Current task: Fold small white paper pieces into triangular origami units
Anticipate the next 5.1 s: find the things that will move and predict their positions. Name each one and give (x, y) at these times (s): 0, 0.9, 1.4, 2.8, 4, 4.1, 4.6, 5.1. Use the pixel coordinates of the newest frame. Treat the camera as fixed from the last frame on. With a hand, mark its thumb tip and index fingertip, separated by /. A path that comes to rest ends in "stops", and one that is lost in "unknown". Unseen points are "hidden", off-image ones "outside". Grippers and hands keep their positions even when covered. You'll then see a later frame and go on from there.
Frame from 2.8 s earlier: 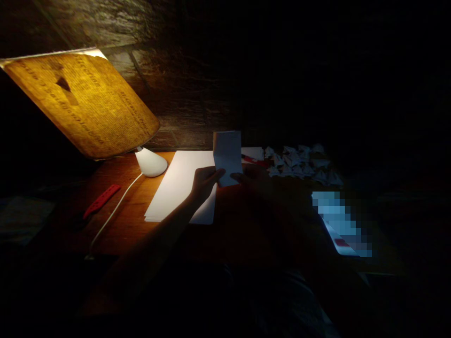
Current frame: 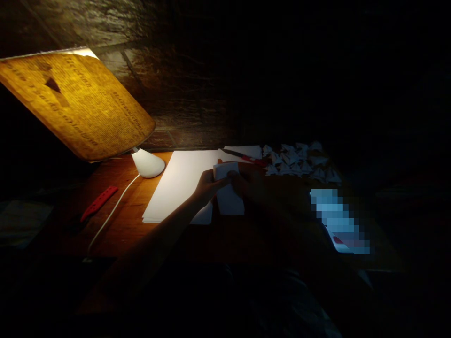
small white paper piece: (229, 189) (229, 191) (227, 190) (229, 182) (228, 193) (229, 197) (240, 185) (241, 186)
left hand: (234, 180)/(228, 177) (224, 165)/(213, 181) (221, 163)/(212, 181) (228, 170)/(219, 182) (234, 184)/(228, 187) (236, 192)/(230, 194) (230, 183)/(235, 175) (237, 192)/(243, 187)
right hand: (228, 171)/(227, 180) (225, 173)/(226, 180) (226, 172)/(226, 178) (232, 164)/(239, 177) unknown

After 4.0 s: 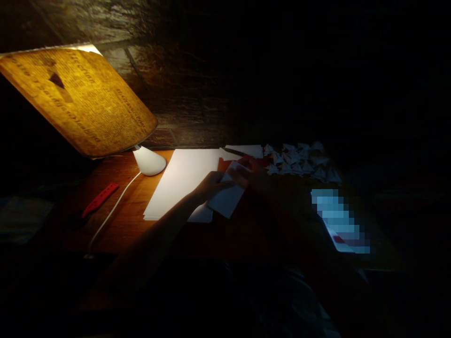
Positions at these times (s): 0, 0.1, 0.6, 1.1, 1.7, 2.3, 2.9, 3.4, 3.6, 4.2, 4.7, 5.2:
small white paper piece: (229, 192) (230, 195) (241, 184) (242, 184) (242, 184) (244, 186) stops
left hand: (235, 183)/(229, 186) (237, 191)/(231, 192) (231, 182)/(236, 174) (238, 190)/(244, 186) (240, 198)/(244, 184) (239, 203)/(247, 181) (240, 206)/(246, 182) (239, 208)/(246, 181) (239, 207)/(246, 182) (242, 206)/(246, 181) (247, 207)/(247, 182) (247, 207)/(250, 181)

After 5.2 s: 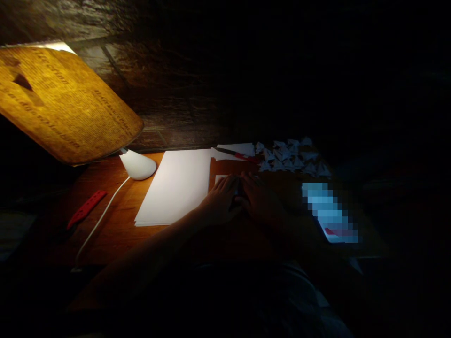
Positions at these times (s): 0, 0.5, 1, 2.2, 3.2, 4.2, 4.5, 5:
small white paper piece: (238, 186) (235, 185) (232, 185) (230, 190) (228, 196) stops
left hand: (241, 206)/(242, 180) (241, 208)/(235, 181) (235, 203)/(223, 178) (243, 205)/(239, 188) (229, 200)/(238, 187) (229, 199)/(239, 186) (229, 199)/(239, 188) (229, 201)/(237, 194)
right hand: (234, 196)/(238, 177) (231, 200)/(238, 178) (233, 199)/(238, 178) (242, 189)/(240, 187) (250, 193)/(239, 195) (247, 203)/(244, 208) (246, 208)/(246, 215) (248, 202)/(244, 208)

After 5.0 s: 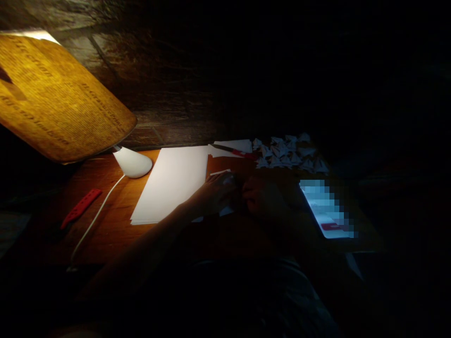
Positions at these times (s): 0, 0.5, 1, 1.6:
left hand: (227, 198)/(235, 191) (233, 200)/(234, 200) (232, 203)/(234, 201) (233, 199)/(235, 190)

